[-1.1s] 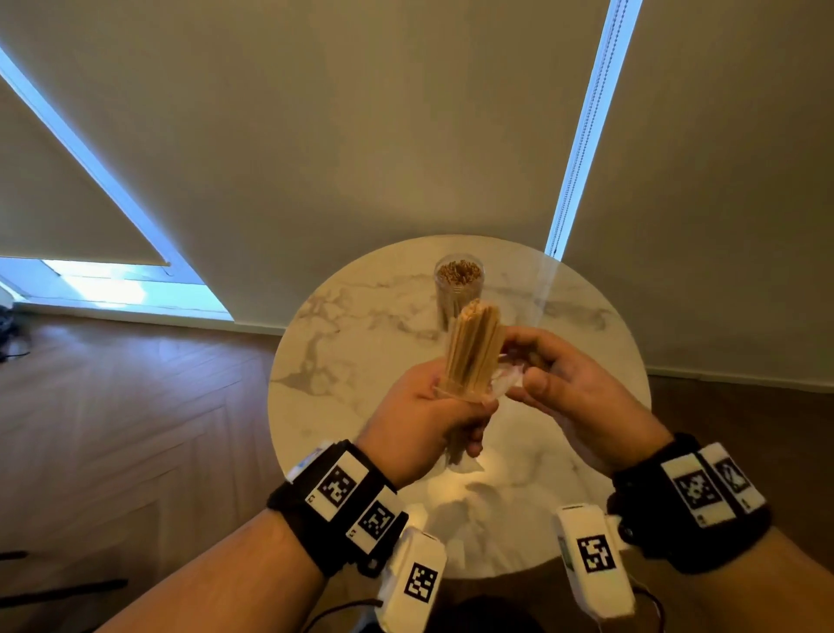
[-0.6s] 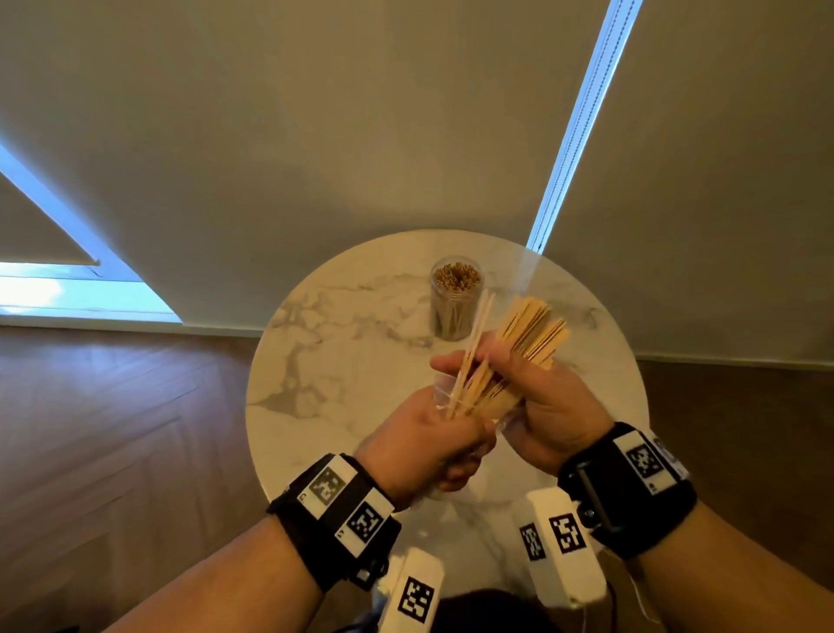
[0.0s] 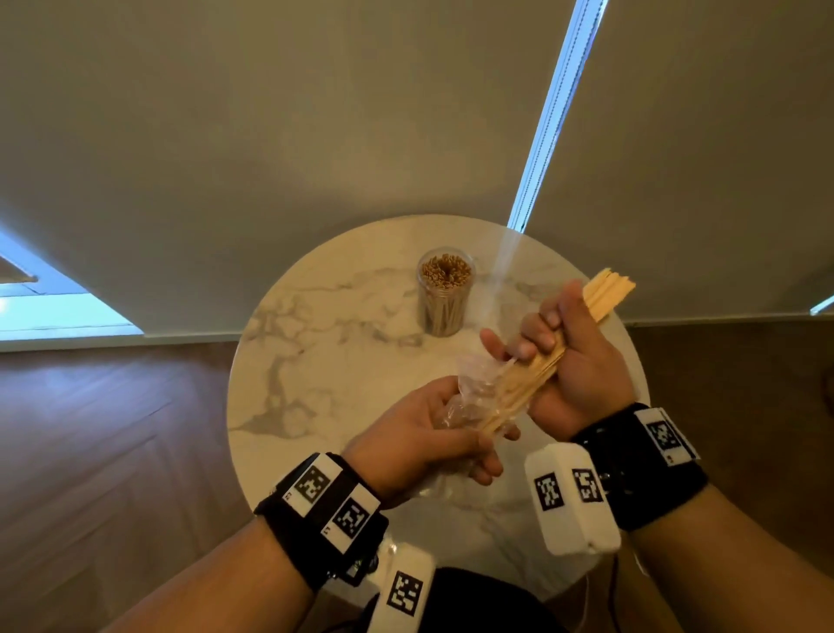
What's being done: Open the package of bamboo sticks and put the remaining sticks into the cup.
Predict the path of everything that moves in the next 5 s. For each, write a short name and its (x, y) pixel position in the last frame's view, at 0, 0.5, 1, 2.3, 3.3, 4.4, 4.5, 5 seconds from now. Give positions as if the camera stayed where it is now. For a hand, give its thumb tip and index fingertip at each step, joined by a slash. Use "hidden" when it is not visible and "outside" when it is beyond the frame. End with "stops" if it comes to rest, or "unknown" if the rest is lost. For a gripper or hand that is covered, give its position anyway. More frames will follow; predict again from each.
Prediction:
bundle of bamboo sticks: (554, 352) (621, 311) (609, 292) (455, 249) hidden (451, 270) (452, 274) (452, 265)
clear plastic bag: (467, 420) (474, 456) hidden (461, 457) stops
left hand: (490, 442)/(499, 408) (473, 470)/(458, 457) (460, 326)/(516, 328) (416, 304)/(421, 298) (468, 225)/(463, 199) (441, 276)/(436, 241) (440, 287)/(439, 246) (439, 278)/(437, 246)
right hand: (567, 281)/(556, 326) (616, 257)/(618, 296) (576, 269)/(569, 298) (435, 230)/(429, 244) (444, 269)/(447, 241) (463, 259)/(450, 234) (461, 269)/(445, 244) (467, 261)/(458, 238)

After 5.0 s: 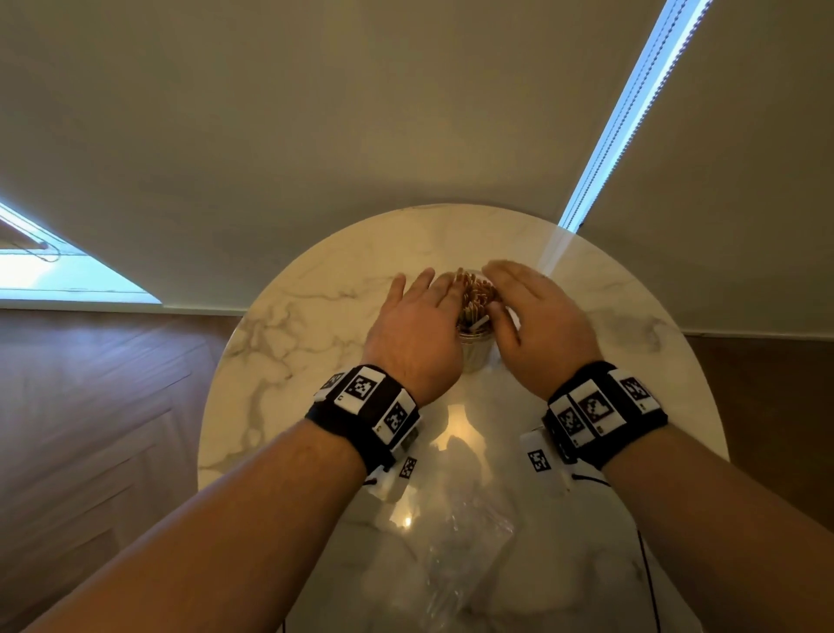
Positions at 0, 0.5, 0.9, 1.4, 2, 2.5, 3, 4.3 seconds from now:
clear plastic bag: (463, 555) (463, 555) (463, 555) (463, 555) (463, 555) (463, 555) (463, 555) (470, 511)
left hand: (455, 324)/(457, 273) (453, 323)/(465, 278) (467, 360)/(467, 308) (477, 339)/(469, 298) (458, 343)/(463, 288) (459, 343)/(457, 296) (447, 358)/(458, 307) (472, 541)/(474, 506)
right hand: (496, 303)/(486, 267) (493, 332)/(482, 303) (510, 309)/(485, 267) (499, 329)/(491, 334) (481, 342)/(467, 324) (470, 323)/(464, 306) (477, 338)/(447, 307) (476, 554)/(479, 546)

